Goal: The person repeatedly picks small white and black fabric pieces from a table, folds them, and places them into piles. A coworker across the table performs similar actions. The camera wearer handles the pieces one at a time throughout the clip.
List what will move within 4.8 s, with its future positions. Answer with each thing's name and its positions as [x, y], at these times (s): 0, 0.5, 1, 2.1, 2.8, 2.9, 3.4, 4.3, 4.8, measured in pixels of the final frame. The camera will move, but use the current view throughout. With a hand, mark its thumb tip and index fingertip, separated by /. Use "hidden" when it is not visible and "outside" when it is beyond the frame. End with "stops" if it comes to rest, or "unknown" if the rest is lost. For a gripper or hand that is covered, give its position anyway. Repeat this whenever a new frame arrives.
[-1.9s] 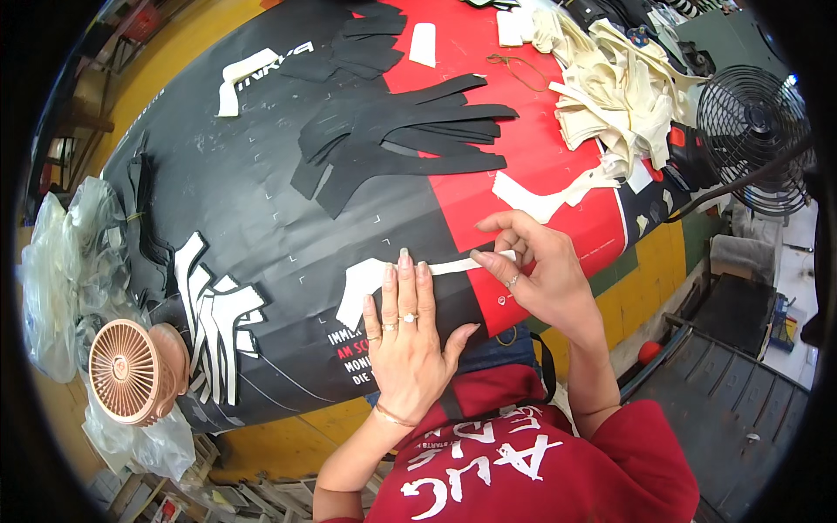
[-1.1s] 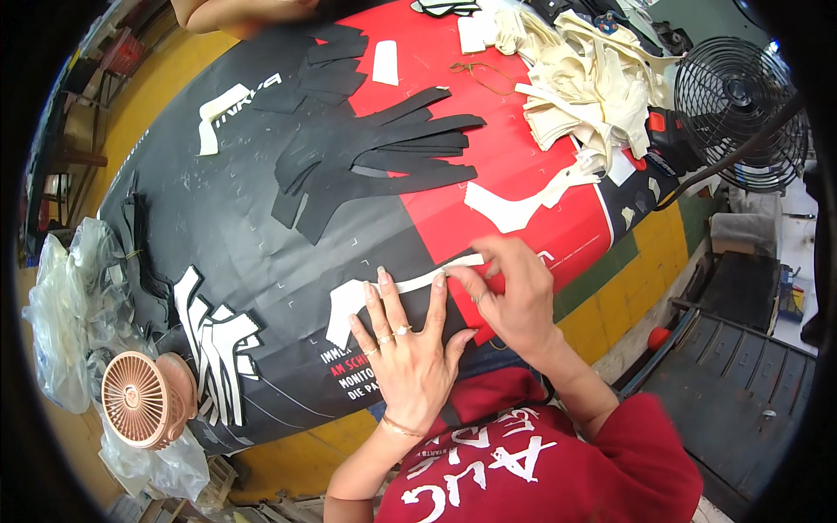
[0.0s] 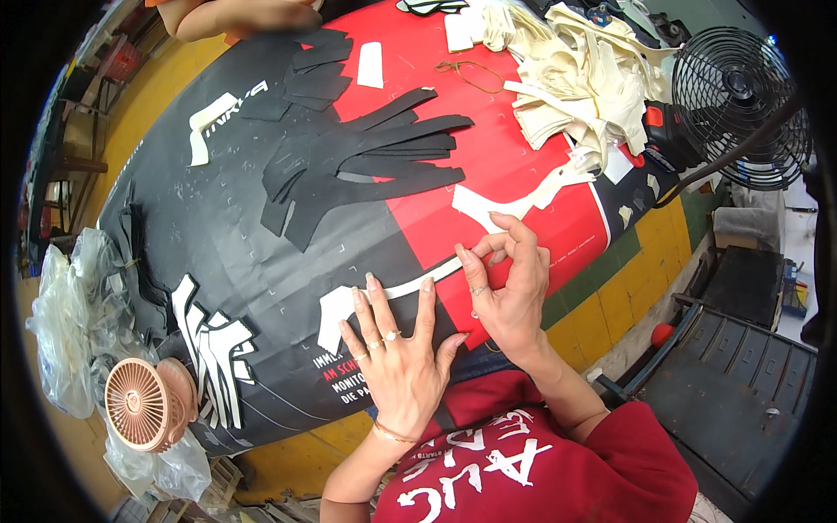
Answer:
white Y-shaped fabric piece with black backing: [360, 298] [371, 288] [404, 316] [191, 243] stops
thin stack of cream Y-shaped fabric pieces: [497, 212] [497, 212] [497, 212] [497, 212] [500, 224] [500, 242] [468, 236] [501, 218] [496, 216]
black Y-shaped fabric piece: hidden hidden hidden [304, 202] [315, 328] stops
right hand: [463, 252]/[490, 215] [496, 246]/[508, 210] [622, 471]/[617, 474] [434, 322]/[429, 301] [488, 234]/[501, 222] [499, 222]/[507, 222] [472, 191]/[491, 178] [483, 289]/[490, 283] [484, 281]/[489, 276]

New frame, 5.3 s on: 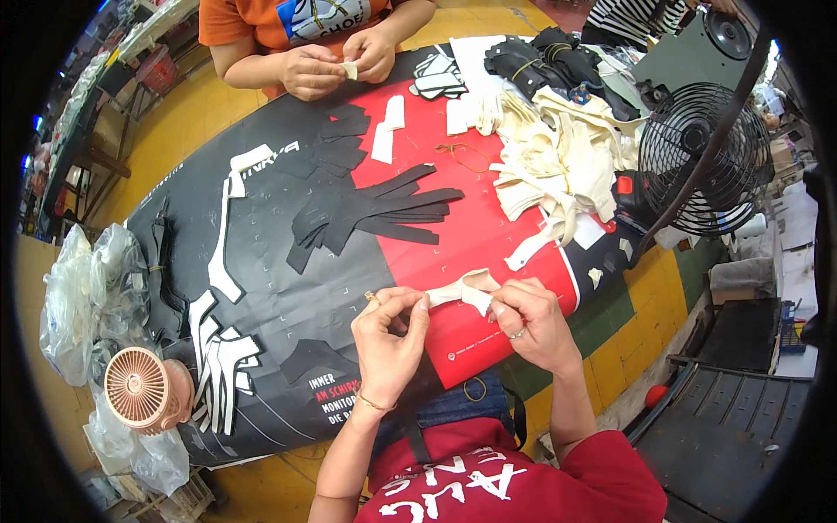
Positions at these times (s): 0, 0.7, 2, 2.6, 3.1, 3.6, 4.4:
thin stack of cream Y-shaped fabric pieces: [464, 285] [467, 279] [432, 270] [407, 250] stops
white Y-shaped fabric piece: [479, 299] [470, 299] [499, 275] [595, 322] [395, 377] [451, 346] [338, 364]
left hand: [424, 302]/[422, 296] [439, 310]/[436, 304] [381, 280]/[390, 273] [409, 307]/[361, 264] [367, 380]/[381, 359] [411, 406]/[379, 363] [362, 411]/[335, 392]
right hand: [494, 306]/[493, 306] [475, 323]/[479, 317] [548, 288]/[535, 288] [599, 335]/[596, 307] [405, 424]/[396, 382] [447, 351]/[444, 340] [332, 364]/[346, 354]

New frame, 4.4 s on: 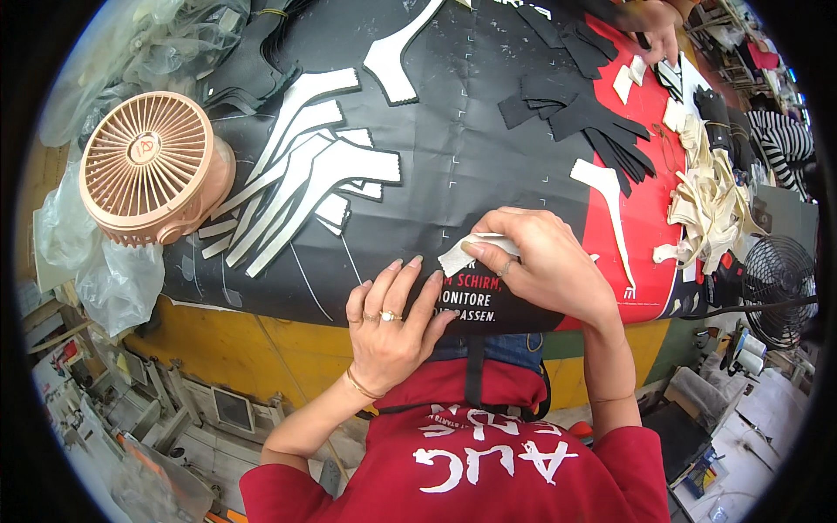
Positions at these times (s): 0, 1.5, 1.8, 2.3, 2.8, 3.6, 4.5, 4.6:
white Y-shaped fabric piece: [471, 248] [479, 233] [479, 234] [481, 238] [482, 235] [473, 241] [466, 238] [466, 238]
left hand: [442, 312]/[435, 277] [449, 308]/[439, 263] [449, 312]/[438, 266] [443, 310]/[439, 264] [454, 315]/[442, 258] [487, 325]/[474, 238] [515, 333]/[514, 254] [519, 334]/[517, 255]
right hand: [472, 246]/[480, 241] [496, 233]/[508, 198] [499, 231]/[510, 197] [499, 236]/[521, 209] [495, 235]/[516, 212] [531, 263]/[550, 278] [540, 255]/[565, 272] [546, 257]/[566, 272]

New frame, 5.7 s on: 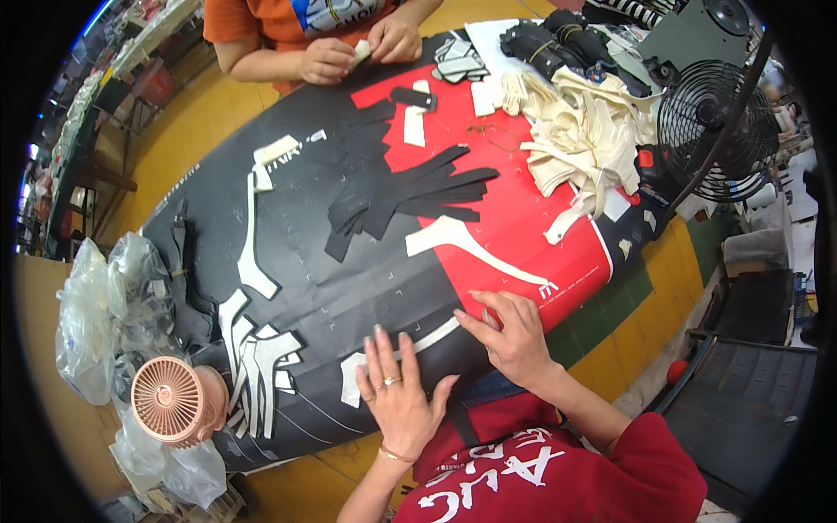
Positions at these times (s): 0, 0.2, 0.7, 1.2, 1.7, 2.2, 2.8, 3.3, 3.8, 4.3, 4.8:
thin stack of cream Y-shaped fabric pieces: [449, 233] [449, 233] [454, 254] [457, 252] [457, 250] [466, 257] [475, 216] stops
black Y-shaped fabric piece: [364, 362] [396, 380] [262, 369] [261, 386] stops
white Y-shaped fabric piece: [362, 365] [396, 381] [260, 369] [260, 386] stops
white Y-shaped fabric piece: hidden hidden hidden hidden hidden [489, 255] [651, 258] [461, 310] [485, 292] [536, 280] [473, 362]
black Y-shaped fabric piece: hidden hidden hidden hidden hidden hidden hidden hidden hidden [384, 200] [388, 328]
left hand: [449, 375]/[404, 335] [422, 387]/[403, 371] [271, 374]/[254, 368] [404, 336]/[396, 324] [420, 319]/[412, 305] [440, 288]/[434, 289] [504, 278]/[484, 239] [449, 323]/[458, 302] [428, 305]/[422, 312] [384, 202]/[377, 195] [377, 357]/[358, 345]
right hand: [488, 321]/[464, 305] [483, 294]/[483, 264] [470, 256]/[473, 242] [441, 299]/[441, 290] [445, 292]/[445, 286] [509, 261]/[499, 259] [648, 292]/[646, 273] [472, 322]/[467, 276] [505, 286]/[507, 277] [543, 282]/[540, 275] [473, 364]/[467, 355]

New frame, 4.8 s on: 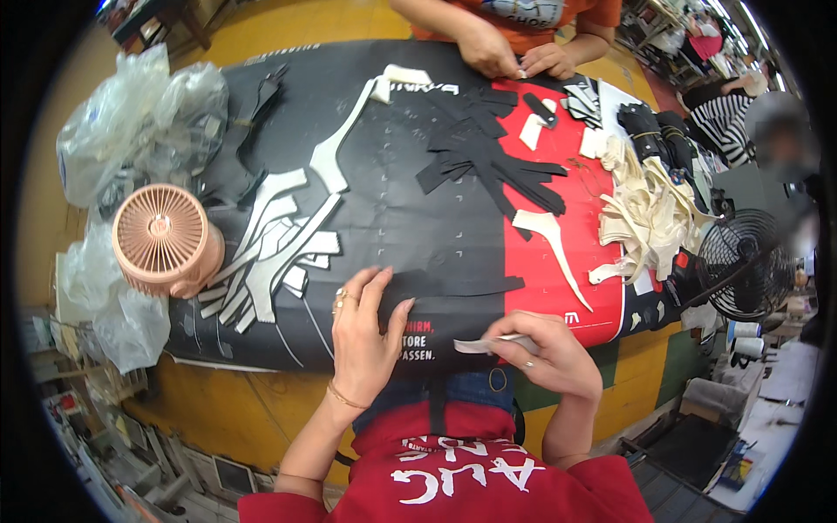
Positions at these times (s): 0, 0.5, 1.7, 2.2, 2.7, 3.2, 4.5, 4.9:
white Y-shaped fabric piece: [494, 345] [412, 310] [410, 300] [416, 287] [413, 286] [421, 284] [419, 289] [416, 290]
left hand: [403, 301]/[392, 282] [389, 349]/[388, 325] [388, 352]/[395, 318] [382, 352]/[394, 320] [391, 354]/[392, 315] [435, 358]/[412, 286] [491, 352]/[472, 284] [485, 354]/[469, 284]
right hand: [495, 347]/[491, 337] [408, 312]/[419, 305] [407, 300]/[415, 289] [427, 279]/[434, 250] [425, 278]/[433, 246] [479, 288]/[494, 269] [501, 279]/[534, 249] [508, 279]/[538, 250]

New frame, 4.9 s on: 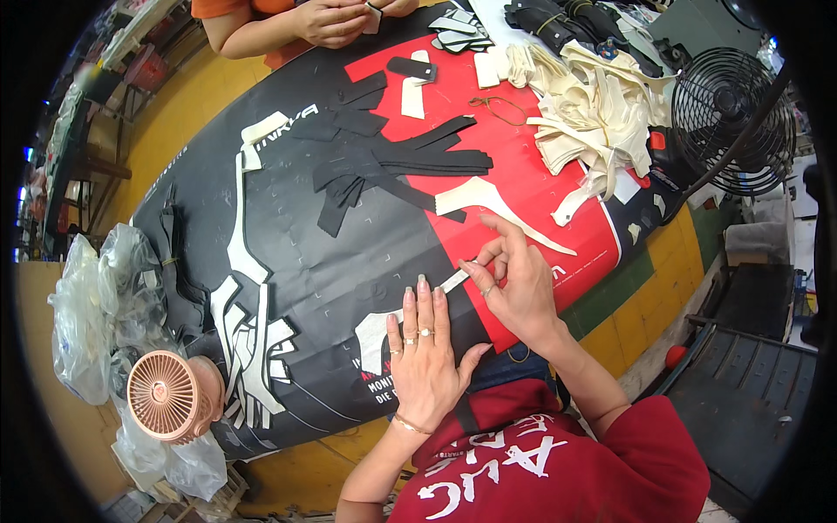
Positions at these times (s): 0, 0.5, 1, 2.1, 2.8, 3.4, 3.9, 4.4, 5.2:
white Y-shaped fabric piece with black backing: [238, 247] [238, 247] [238, 247] [238, 247] [238, 247] [215, 271] [225, 351] hidden hidden
thin stack of cream Y-shaped fabric pieces: [479, 194] [479, 194] [479, 194] [479, 194] [479, 194] [479, 194] [479, 194] [477, 196] [461, 233]
white Y-shaped fabric piece: [383, 324] [380, 324] [382, 331] [347, 353] [260, 353] [263, 342] hidden hidden [273, 370]
black Y-shaped fabric piece: [383, 320] [380, 319] [384, 326] [348, 349] [265, 354] [267, 342] hidden hidden [275, 372]
left hand: [485, 345]/[433, 289] [487, 343]/[437, 288] [467, 378]/[399, 324] [355, 379]/[314, 364] [268, 364]/[241, 354] [263, 362]/[244, 348] [224, 381]/[223, 361] [328, 299]/[318, 275] [468, 265]/[465, 253]
right hand: [468, 266]/[484, 220] [464, 302]/[460, 264] [458, 310]/[452, 272] [371, 379]/[344, 345] [289, 278]/[262, 260] [213, 284]/[212, 258] [242, 365]/[231, 337] [460, 207]/[472, 180] [482, 277]/[478, 201]

